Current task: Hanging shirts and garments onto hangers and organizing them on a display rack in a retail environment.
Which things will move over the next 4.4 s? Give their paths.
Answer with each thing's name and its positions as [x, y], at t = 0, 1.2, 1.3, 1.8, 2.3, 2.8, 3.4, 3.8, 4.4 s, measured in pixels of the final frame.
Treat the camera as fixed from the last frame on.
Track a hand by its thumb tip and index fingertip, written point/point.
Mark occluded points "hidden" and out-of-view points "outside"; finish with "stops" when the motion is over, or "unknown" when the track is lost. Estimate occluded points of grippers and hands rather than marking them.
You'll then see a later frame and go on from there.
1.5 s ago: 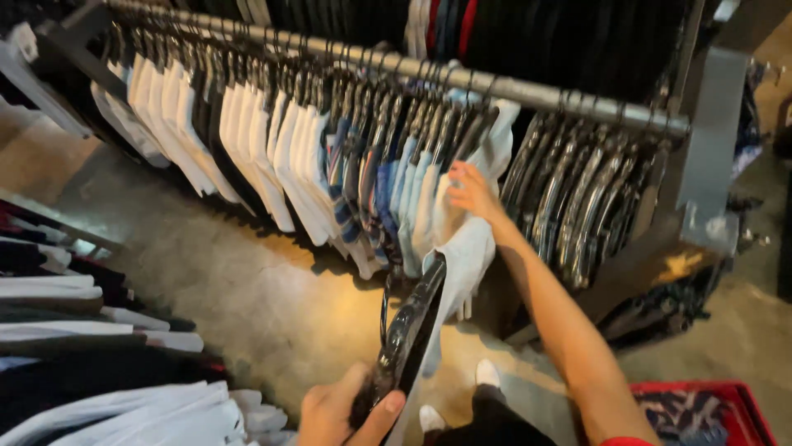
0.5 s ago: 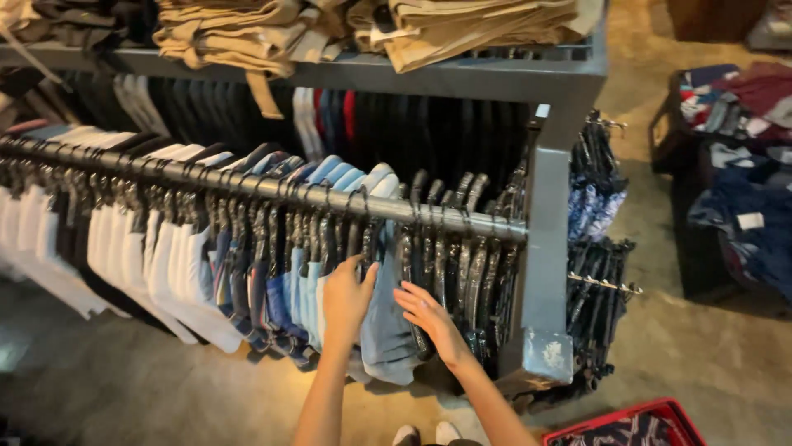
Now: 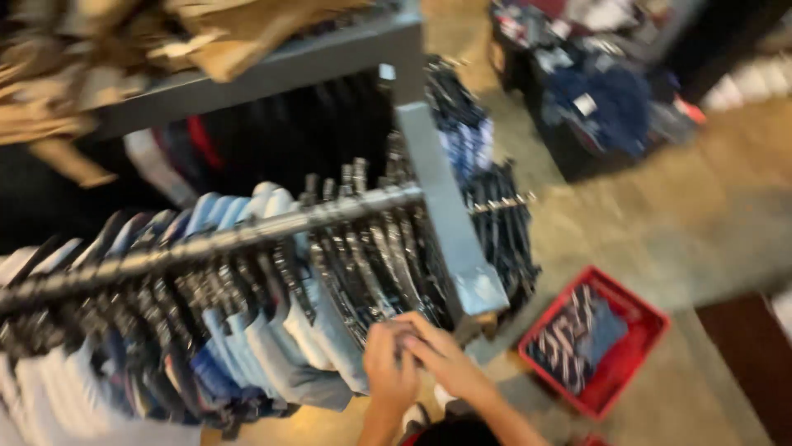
navy shirt with red and white stripes: [563, 341] [563, 341] [563, 341] [563, 341] [616, 323] [744, 342] [725, 409] outside outside

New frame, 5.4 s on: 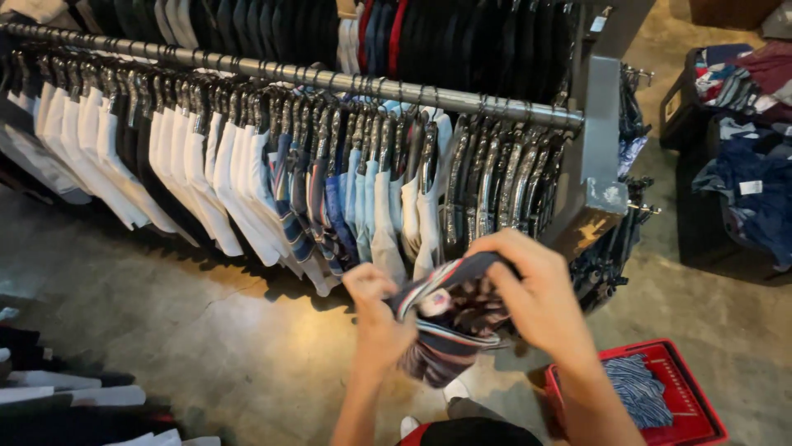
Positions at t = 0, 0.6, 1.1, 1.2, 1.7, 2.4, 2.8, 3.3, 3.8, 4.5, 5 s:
navy shirt with red and white stripes: [448, 320] [457, 299] [451, 341] [458, 346] [521, 349] [542, 327] [498, 312] [414, 292] [391, 359] [482, 335] [506, 319]
glossy black hanger: hidden hidden hidden hidden hidden [431, 154] [354, 257] [371, 333] [327, 374] [423, 332] [523, 225]
left hand: [401, 305]/[389, 288] [372, 288]/[365, 281] [371, 306]/[360, 302] [384, 309]/[372, 310] [460, 310]/[451, 304] [434, 190]/[422, 174] [328, 318]/[309, 291] [338, 401]/[321, 377] [311, 427]/[299, 387] [423, 411]/[434, 380] [319, 415]/[312, 399]
right hand: [492, 265]/[478, 252] [543, 246]/[543, 235] [498, 307]/[497, 314] [490, 310]/[478, 310] [557, 304]/[549, 302] [576, 286]/[570, 281] [517, 236]/[520, 228] [364, 316]/[365, 301] [348, 382]/[319, 343] [472, 325]/[454, 277] [575, 237]/[601, 208]

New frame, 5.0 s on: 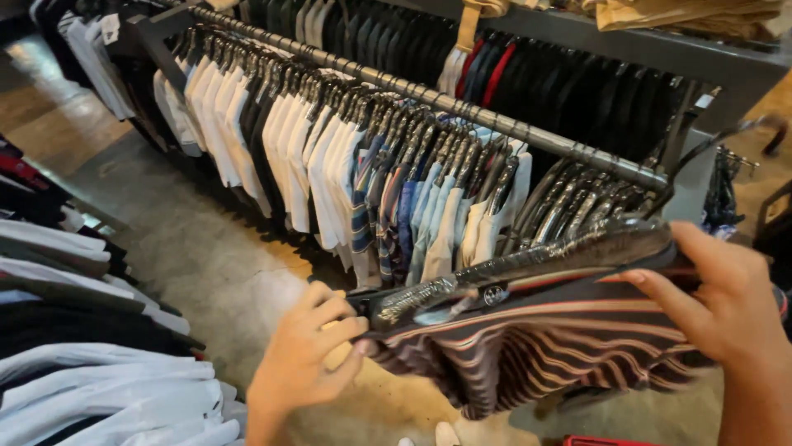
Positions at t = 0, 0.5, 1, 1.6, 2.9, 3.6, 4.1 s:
navy shirt with red and white stripes: [544, 341] [492, 352] [452, 357] [429, 352] [488, 275] [559, 337] [559, 337]
glossy black hanger: [588, 251] [527, 298] [401, 337] [427, 327] [538, 167] hidden hidden
left hand: [365, 344]/[364, 326] [408, 347]/[409, 329] [387, 376]/[385, 336] [385, 375]/[380, 353] [535, 191]/[527, 170] outside outside
right hand: [637, 274]/[670, 253] [533, 322]/[538, 281] [511, 309]/[497, 272] [475, 229]/[478, 213] [528, 239]/[520, 231] outside outside

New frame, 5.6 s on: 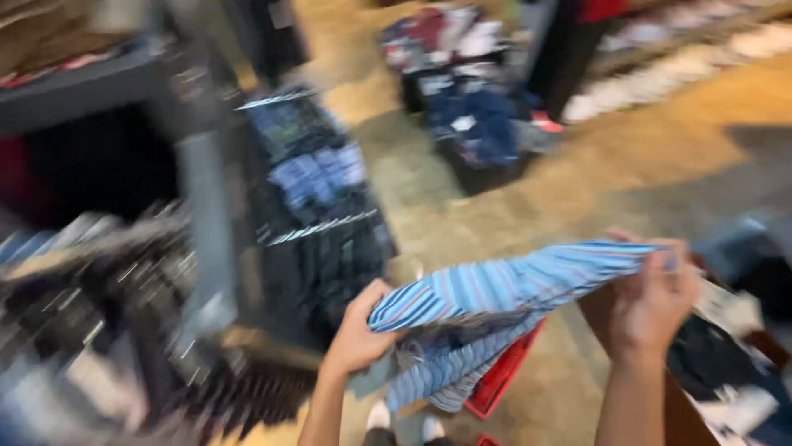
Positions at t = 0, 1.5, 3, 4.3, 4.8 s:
light blue striped shirt: [495, 304] outside outside outside outside
left hand: [400, 325]/[393, 302] outside outside outside outside
right hand: [648, 248]/[638, 249] outside outside outside outside

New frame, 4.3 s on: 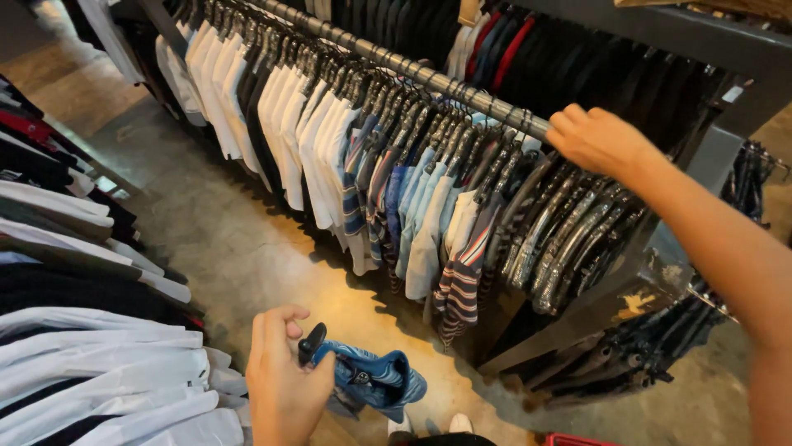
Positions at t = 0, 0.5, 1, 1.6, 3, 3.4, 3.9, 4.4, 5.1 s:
light blue striped shirt: [371, 382] [367, 379] [337, 370] [320, 388] [314, 319] [285, 260] [270, 171] [231, 147] [229, 182]
matte black hanger: [538, 173] [541, 180] [539, 293] [471, 339] [417, 327] [390, 245] [342, 200] [353, 266] [287, 227]
left hand: [324, 351]/[302, 313] [324, 336]/[294, 309] [300, 323]/[275, 295] [253, 323]/[234, 303] [293, 277]/[291, 241] [270, 235]/[266, 214] [252, 137]/[251, 95] [226, 107]/[226, 81] [230, 183]/[248, 158]
right hand: [568, 144]/[568, 139] [631, 152]/[613, 132] [597, 326]/[573, 315] [467, 399]/[452, 403] unknown

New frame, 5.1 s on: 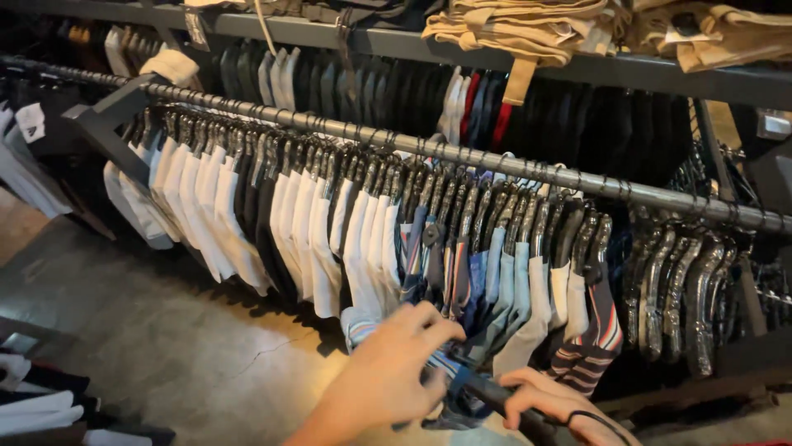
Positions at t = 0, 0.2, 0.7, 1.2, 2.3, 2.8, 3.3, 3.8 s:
light blue striped shirt: [445, 378] [439, 398] outside outside [478, 392] outside [554, 410] [550, 373]
matte black hanger: [501, 399] [511, 408] [516, 412] [464, 388] [450, 397] outside [551, 426] [535, 406]
left hand: [442, 377]/[457, 339] [461, 413]/[481, 353] [468, 444]/[479, 399] [423, 430]/[416, 392] [414, 424]/[409, 392] [377, 407]/[403, 385] unknown
right hand: [553, 414]/[512, 427] [533, 432]/[526, 434] [521, 384]/[501, 384] [451, 379]/[445, 369] [520, 402]/[530, 354] outside/[645, 420] [606, 359]/[603, 313] [604, 264]/[571, 260]

